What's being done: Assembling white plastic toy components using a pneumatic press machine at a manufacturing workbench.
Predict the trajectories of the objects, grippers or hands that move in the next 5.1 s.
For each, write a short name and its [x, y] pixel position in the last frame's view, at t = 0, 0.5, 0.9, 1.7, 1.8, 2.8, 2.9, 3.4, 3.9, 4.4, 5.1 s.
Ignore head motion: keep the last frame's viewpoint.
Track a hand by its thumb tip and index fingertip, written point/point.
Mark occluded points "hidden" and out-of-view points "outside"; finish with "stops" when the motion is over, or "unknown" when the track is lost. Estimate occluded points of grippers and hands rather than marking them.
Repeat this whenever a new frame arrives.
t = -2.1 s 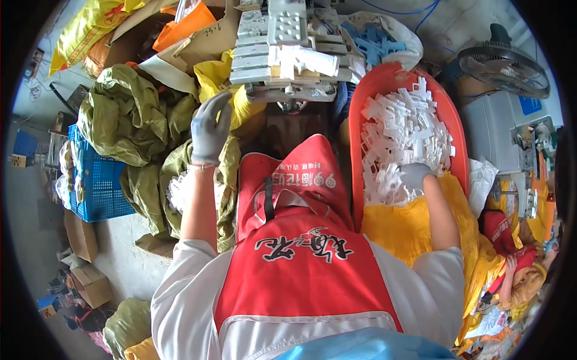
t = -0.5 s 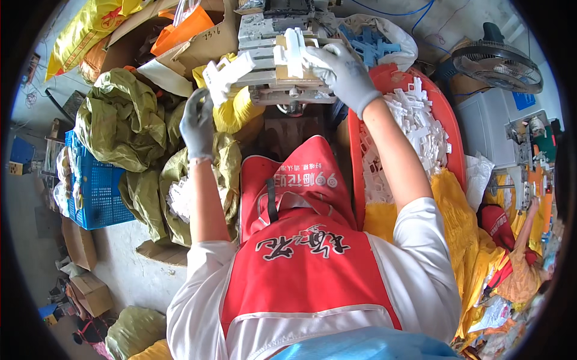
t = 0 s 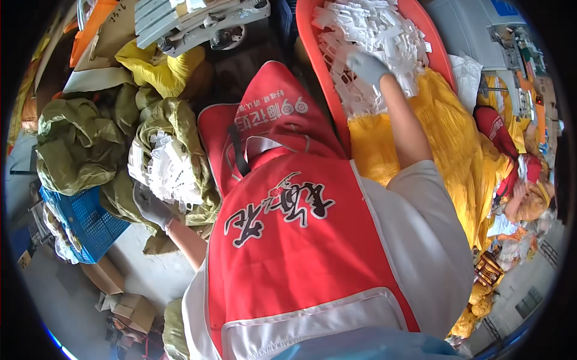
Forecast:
white plastic toy gun part: [146, 164] [172, 198] hidden hidden hidden hidden hidden hidden hidden hidden hidden
white plastic toy gun part: [194, 4] [194, 4] [194, 4] outside outside [132, 144] [139, 154] [162, 166] hidden hidden hidden
white plastic toy gun part: hidden hidden hidden [361, 36] [361, 33] outside outside outside outside outside outside
white plastic toy gun part: hidden hidden hidden hidden hidden hidden hidden hidden [349, 84] [362, 48] [347, 52]
left hand: [142, 186]/[137, 181] [164, 214]/[158, 213] [150, 161]/[146, 155] [186, 7]/outside [187, 6]/outside [138, 168]/[131, 163] [143, 180]/[136, 176] [156, 179]/[148, 173] [159, 138]/[154, 129] [153, 36]/[142, 23] [182, 3]/outside
right hand: [346, 61]/[349, 57] [345, 78]/[343, 68] [354, 93]/[355, 79] [376, 65]/[376, 49] [377, 61]/[375, 45] outside [360, 26]/[356, 15] [352, 88]/[348, 83] [357, 91]/[356, 81] [377, 62]/[359, 57] [362, 67]/[349, 62]

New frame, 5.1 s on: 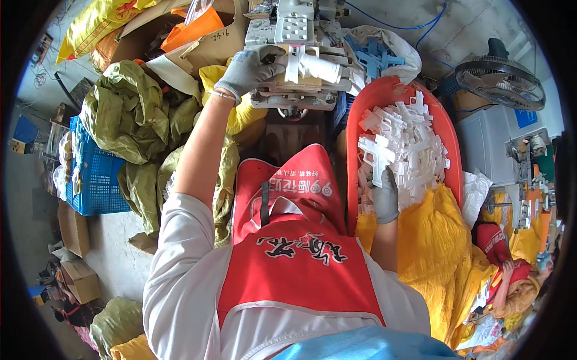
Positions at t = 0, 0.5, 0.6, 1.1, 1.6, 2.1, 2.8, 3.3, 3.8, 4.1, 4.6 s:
white plastic toy gun part: [307, 66] [227, 92] [211, 112] [195, 159] hidden hidden hidden hidden hidden hidden hidden
white plastic toy gun part: [378, 155] [317, 62] [303, 59] [303, 68] [303, 68] [303, 68] [303, 68] [303, 68] [296, 44] [236, 78] [188, 162]
white plastic toy gun part: hidden hidden hidden hidden hidden [403, 158] [338, 141] [390, 139] [379, 76] [298, 60] [298, 72]
left hand: [280, 67]/[280, 51] [212, 114]/[203, 102] [199, 133]/[190, 122] [184, 176]/[177, 170] [200, 176]/[198, 168] [208, 174]/[208, 167] [341, 183]/[343, 165] [280, 82]/[277, 62] [269, 56]/[269, 47] [218, 97]/[213, 88] [170, 174]/[167, 168]
right hand: [385, 170]/[377, 163] [345, 85]/[343, 64] [331, 80]/[324, 59] [393, 137]/[393, 126] [394, 192]/[391, 185] [408, 158]/[412, 154] [336, 175]/[351, 150] [396, 162]/[388, 149] [390, 105]/[386, 91] [328, 77]/[319, 60] [384, 146]/[385, 137]

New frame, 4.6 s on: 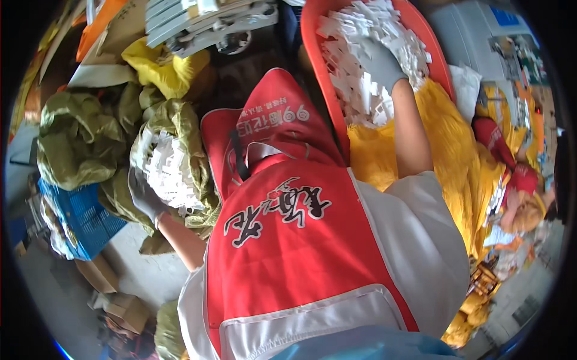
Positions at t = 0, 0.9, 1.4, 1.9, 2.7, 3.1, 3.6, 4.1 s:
white plastic toy gun part: [206, 4] [206, 4] [206, 4] outside [127, 122] [158, 190] hidden hidden
white plastic toy gun part: hidden hidden [367, 56] [354, 61] outside outside stops
left hand: [136, 174]/[132, 170] [184, 122]/[178, 113] [175, 62]/[166, 47] [197, 11]/outside [137, 146]/[128, 141] [156, 203]/[150, 202] [169, 166]/[160, 162] [168, 172]/[162, 166]
right hand: [354, 51]/[353, 40] [368, 94]/[363, 77] [378, 70]/[367, 63] [368, 78]/[356, 69] outside [320, 5]/outside [382, 80]/[382, 71] [350, 84]/[351, 81]

